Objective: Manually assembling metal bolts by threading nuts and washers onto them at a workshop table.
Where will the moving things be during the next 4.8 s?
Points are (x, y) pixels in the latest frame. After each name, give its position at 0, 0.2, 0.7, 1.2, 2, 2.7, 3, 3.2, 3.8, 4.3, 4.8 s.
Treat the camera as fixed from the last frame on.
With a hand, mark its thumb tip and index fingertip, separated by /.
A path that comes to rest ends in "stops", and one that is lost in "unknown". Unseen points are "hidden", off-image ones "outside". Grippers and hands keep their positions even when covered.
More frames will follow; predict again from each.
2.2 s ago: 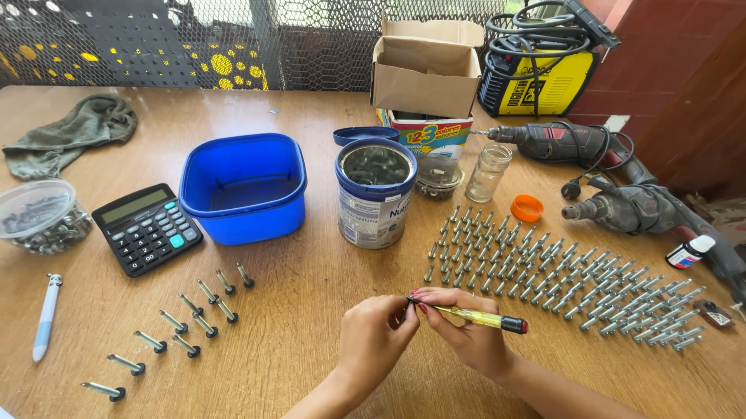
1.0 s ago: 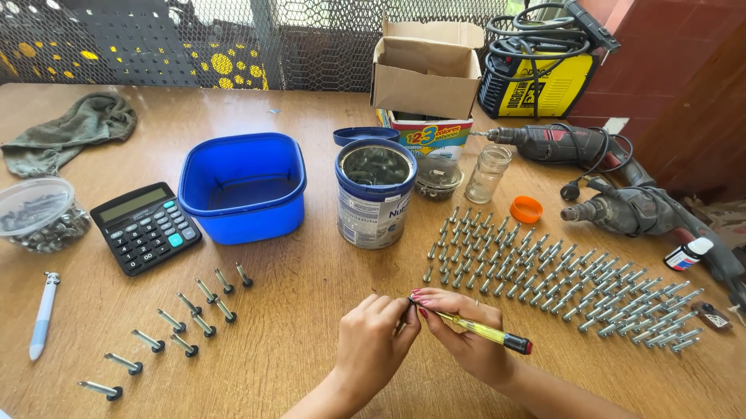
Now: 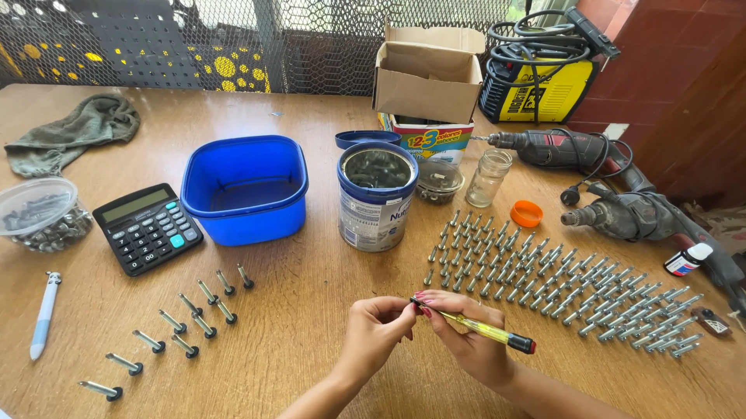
yellow screwdriver with black and red cap: (483, 329) (482, 330) (480, 328) (475, 326) (476, 324) (482, 297) (477, 303) (476, 310) (472, 312) (477, 309) (478, 313)
left hand: (418, 307)/(423, 316) (417, 309)/(412, 325) (417, 305)/(420, 315) (417, 308)/(418, 310) (416, 304)/(418, 308) (405, 296)/(418, 303) (410, 302)/(420, 306) (414, 305)/(423, 313) (415, 309)/(422, 314) (417, 302)/(432, 312) (416, 300)/(431, 309)
right hand: (429, 316)/(426, 303) (428, 318)/(426, 305) (427, 315)/(424, 303) (426, 316)/(422, 302) (426, 313)/(423, 301) (438, 299)/(432, 290) (430, 308)/(424, 300) (425, 310)/(420, 304) (427, 310)/(421, 304) stops

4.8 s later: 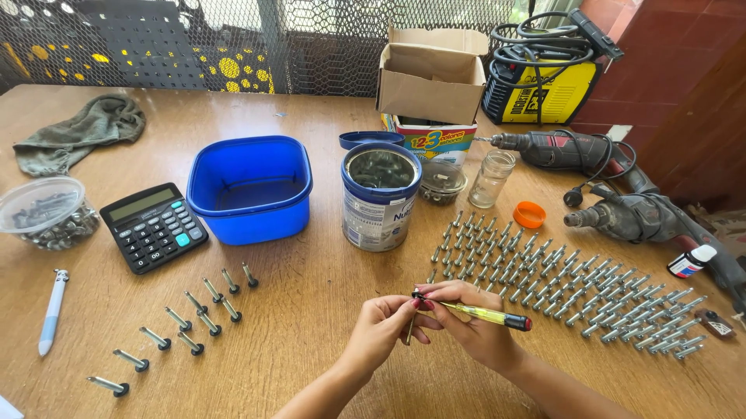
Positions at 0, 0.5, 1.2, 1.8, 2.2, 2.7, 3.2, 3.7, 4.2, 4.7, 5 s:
yellow screwdriver with black and red cap: (480, 313) (479, 315) (476, 321) (468, 327) (475, 330) (488, 314) (492, 304) (487, 316) (478, 325) (488, 325) (499, 305)
silver bolt with black washer: (411, 318) (417, 313) (408, 322) (396, 324) (410, 323) (413, 316) (408, 310) (410, 316) (416, 324) stops
left hand: (418, 299)/(434, 309) (422, 297)/(434, 311) (416, 307)/(430, 320) (405, 306)/(418, 319) (416, 309)/(426, 316) (413, 300)/(427, 314) (406, 294)/(425, 306) (412, 295)/(427, 316) (416, 305)/(435, 321) (424, 311)/(429, 310) (421, 303)/(430, 308)
right hand: (433, 307)/(428, 302) (433, 308)/(426, 299) (429, 315)/(421, 307) (429, 315)/(423, 308) (438, 314)/(431, 307) (442, 304)/(436, 296) (448, 300)/(443, 290) (440, 307)/(441, 305) (433, 307)/(423, 293) (448, 293)/(433, 276) (445, 306)/(436, 291)

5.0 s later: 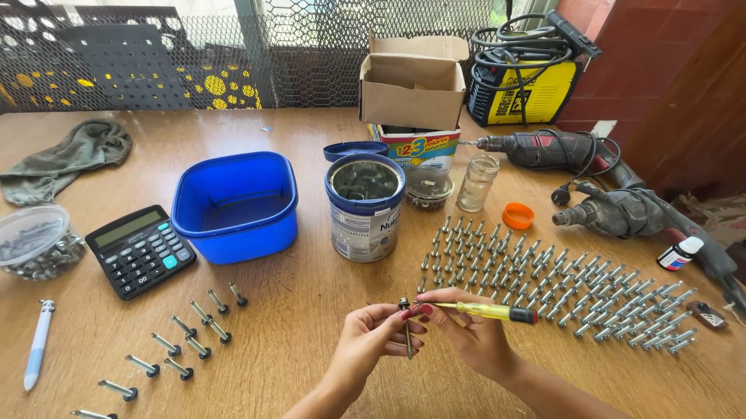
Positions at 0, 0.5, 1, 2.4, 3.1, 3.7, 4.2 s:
silver bolt with black washer: (407, 328) (410, 331) (411, 333) (413, 337) (417, 337) (420, 339) (414, 335)
left hand: (407, 311)/(417, 315) (409, 314)/(422, 317) (411, 315)/(425, 320) (418, 326)/(417, 332) (417, 326)/(427, 328) (420, 327)/(428, 334) (420, 327)/(425, 326)
right hand: (430, 314)/(420, 299) (428, 312)/(419, 307) (426, 316)/(421, 310) (423, 316)/(424, 320) stops

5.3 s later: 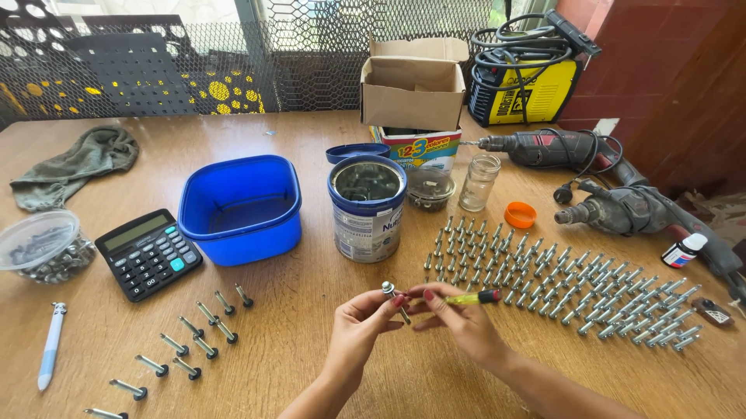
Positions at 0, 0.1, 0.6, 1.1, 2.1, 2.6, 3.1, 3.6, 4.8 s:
yellow screwdriver with black and red cap: (460, 299) (451, 311) (470, 322) (422, 195) (283, 301) (444, 354) (473, 362) (469, 327) (479, 328)
silver bolt with black washer: (396, 303) (396, 301) (405, 285) (374, 182) hidden hidden hidden hidden hidden
silver bolt with black washer: (244, 296) (244, 296) (244, 296) (244, 296) (247, 293) (378, 272) (378, 294) (399, 299) (401, 309)
left hand: (400, 303)/(404, 295) (401, 302)/(403, 295) (408, 303)/(403, 287) (409, 306)/(407, 292) (424, 339)/(422, 334) (377, 281)/(391, 258) (377, 283)/(398, 281) (405, 302)/(411, 290) (400, 301)/(413, 293)
right hand: (425, 301)/(408, 296) (418, 313)/(401, 309) (414, 311)/(412, 306) (387, 187)/(397, 189) (250, 287)/(256, 286) (408, 306)/(403, 291) (430, 324)/(414, 305) (422, 305)/(409, 307) (439, 300)/(433, 298)

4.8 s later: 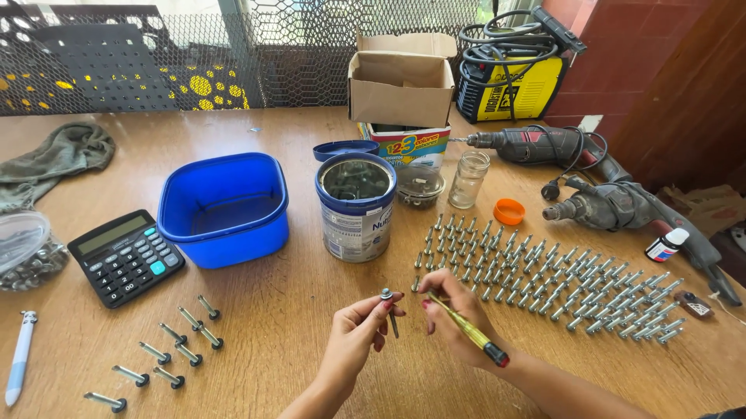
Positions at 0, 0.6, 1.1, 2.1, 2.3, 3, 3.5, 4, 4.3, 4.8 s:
yellow screwdriver with black and red cap: (469, 329) (478, 295) (472, 307) (468, 311) (467, 311) (471, 310) (469, 309) (468, 311) (467, 309) (462, 315)
silver bolt with black washer: (390, 312) (399, 325) (400, 332) stops
left hand: (389, 303)/(402, 295) (397, 309)/(416, 313) (399, 314)/(414, 323) (399, 314)/(418, 325) (398, 313)/(418, 325) (399, 313)/(417, 324) (401, 314)/(408, 326) (403, 312)/(414, 324) (404, 316)/(415, 328) (411, 319)/(414, 328)
right hand: (429, 302)/(422, 299) (431, 302)/(420, 289) (423, 316)/(419, 304) (420, 317)/(421, 314) (421, 317)/(423, 317) (423, 316)/(425, 315) (421, 316)/(421, 314) (421, 315)/(422, 313) (420, 318)/(420, 316) (415, 319)/(417, 317)

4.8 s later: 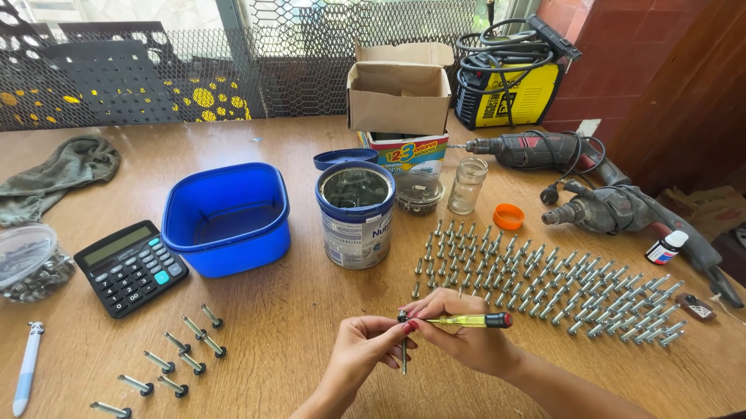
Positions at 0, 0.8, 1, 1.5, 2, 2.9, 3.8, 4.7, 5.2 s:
yellow screwdriver with black and red cap: (462, 320) (463, 322) (464, 317) (468, 309) (470, 308) (499, 262) (469, 312) stops
silver bolt with black washer: (403, 341) (404, 342) (405, 340) (406, 339) (407, 339) (313, 273) (397, 334) stops
left hand: (412, 325)/(415, 334) (411, 328)/(420, 334) (410, 327)/(420, 334) (410, 327)/(421, 330) (408, 326)/(422, 330) (317, 284)/(316, 253) (399, 315)/(416, 332) stops
right hand: (415, 325)/(417, 323) (415, 327)/(417, 325) (417, 325)/(417, 321) (421, 321)/(423, 320) (421, 319)/(425, 320) (453, 269)/(462, 277) (422, 321)/(421, 316) stops

